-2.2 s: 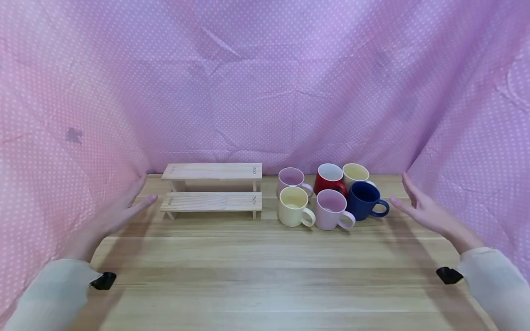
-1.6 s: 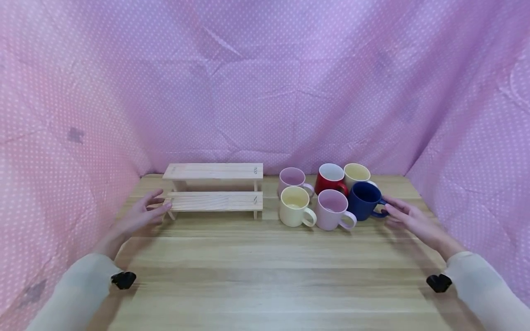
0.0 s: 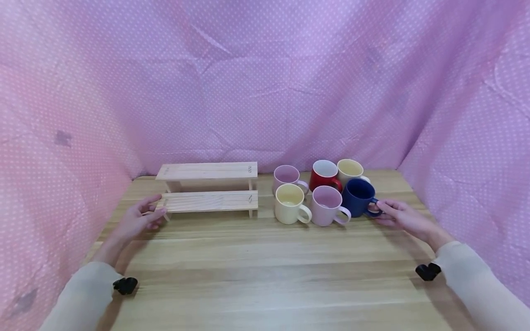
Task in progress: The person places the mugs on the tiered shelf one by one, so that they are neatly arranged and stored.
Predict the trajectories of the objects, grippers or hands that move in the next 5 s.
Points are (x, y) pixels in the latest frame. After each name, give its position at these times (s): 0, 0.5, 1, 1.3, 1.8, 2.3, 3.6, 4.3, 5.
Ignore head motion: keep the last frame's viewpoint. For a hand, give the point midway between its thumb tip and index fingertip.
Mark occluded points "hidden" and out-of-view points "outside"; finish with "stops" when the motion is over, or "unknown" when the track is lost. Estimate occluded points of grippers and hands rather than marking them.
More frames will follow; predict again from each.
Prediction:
dark blue mug: (359, 198) (363, 199) (371, 190) (358, 180) (327, 175) (280, 165) (178, 152) (171, 157) (171, 157)
right hand: (376, 208) (382, 208) (395, 200) (383, 190) (350, 182) (298, 168) (182, 154) (174, 160) (178, 164)

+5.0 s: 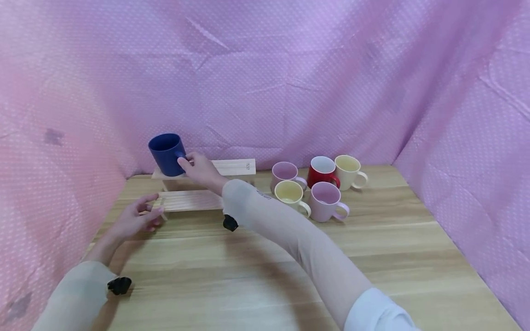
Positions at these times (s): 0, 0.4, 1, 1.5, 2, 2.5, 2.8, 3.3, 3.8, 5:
right hand: (176, 161) (180, 163) (226, 181) (296, 166) (349, 179) (349, 204) (342, 210) (336, 213) stops

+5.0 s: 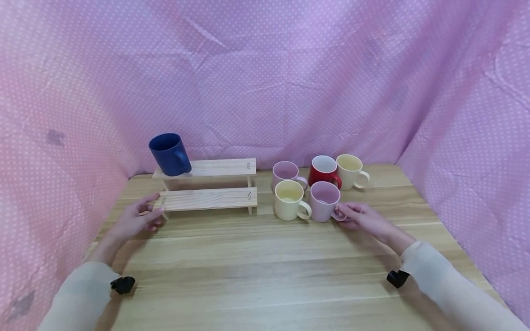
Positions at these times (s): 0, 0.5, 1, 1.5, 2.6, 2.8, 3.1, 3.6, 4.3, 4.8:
pink mug: (324, 201) (328, 196) (324, 171) (282, 161) (212, 149) (207, 151) stops
right hand: (337, 212) (342, 204) (340, 181) (299, 167) (219, 150) (215, 153) (214, 158) (215, 160) (214, 159) (223, 157)

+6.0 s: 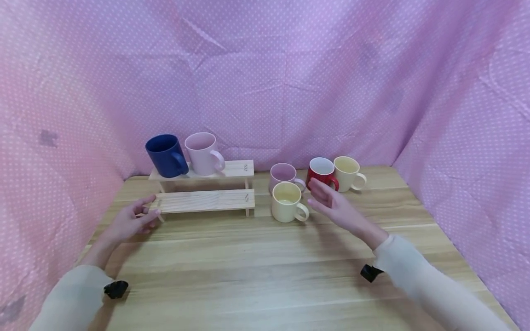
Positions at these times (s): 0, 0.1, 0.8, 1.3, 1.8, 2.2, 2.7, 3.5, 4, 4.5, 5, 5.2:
pale yellow mug: (287, 201) (287, 201) (287, 201) (287, 202) (286, 201) (285, 201) (284, 200) (285, 202) (284, 202) (282, 200) (269, 180) (263, 172)
right hand: (308, 191) (309, 198) (301, 214) (299, 212) (296, 212) (296, 213) (295, 212) (296, 213) (296, 212) (294, 210) (284, 187) (278, 179)

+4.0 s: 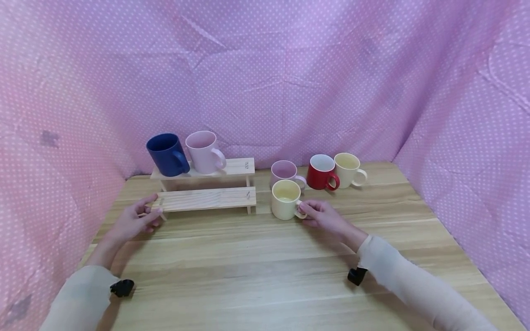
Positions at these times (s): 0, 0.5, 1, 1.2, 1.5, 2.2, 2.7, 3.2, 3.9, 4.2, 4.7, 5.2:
pale yellow mug: (286, 200) (283, 198) (271, 178) (265, 169) (257, 158) (241, 151) stops
right hand: (297, 209) (295, 207) (285, 185) (279, 176) (270, 163) (250, 153) (245, 153) (245, 153) (247, 152) (262, 146) (322, 138) (366, 140)

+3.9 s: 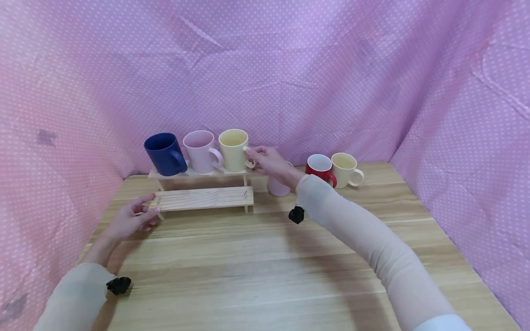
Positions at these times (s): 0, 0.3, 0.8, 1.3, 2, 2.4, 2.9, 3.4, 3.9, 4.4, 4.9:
right hand: (244, 152) (260, 146) (319, 138) (362, 140) (355, 167) (355, 173) (351, 177) stops

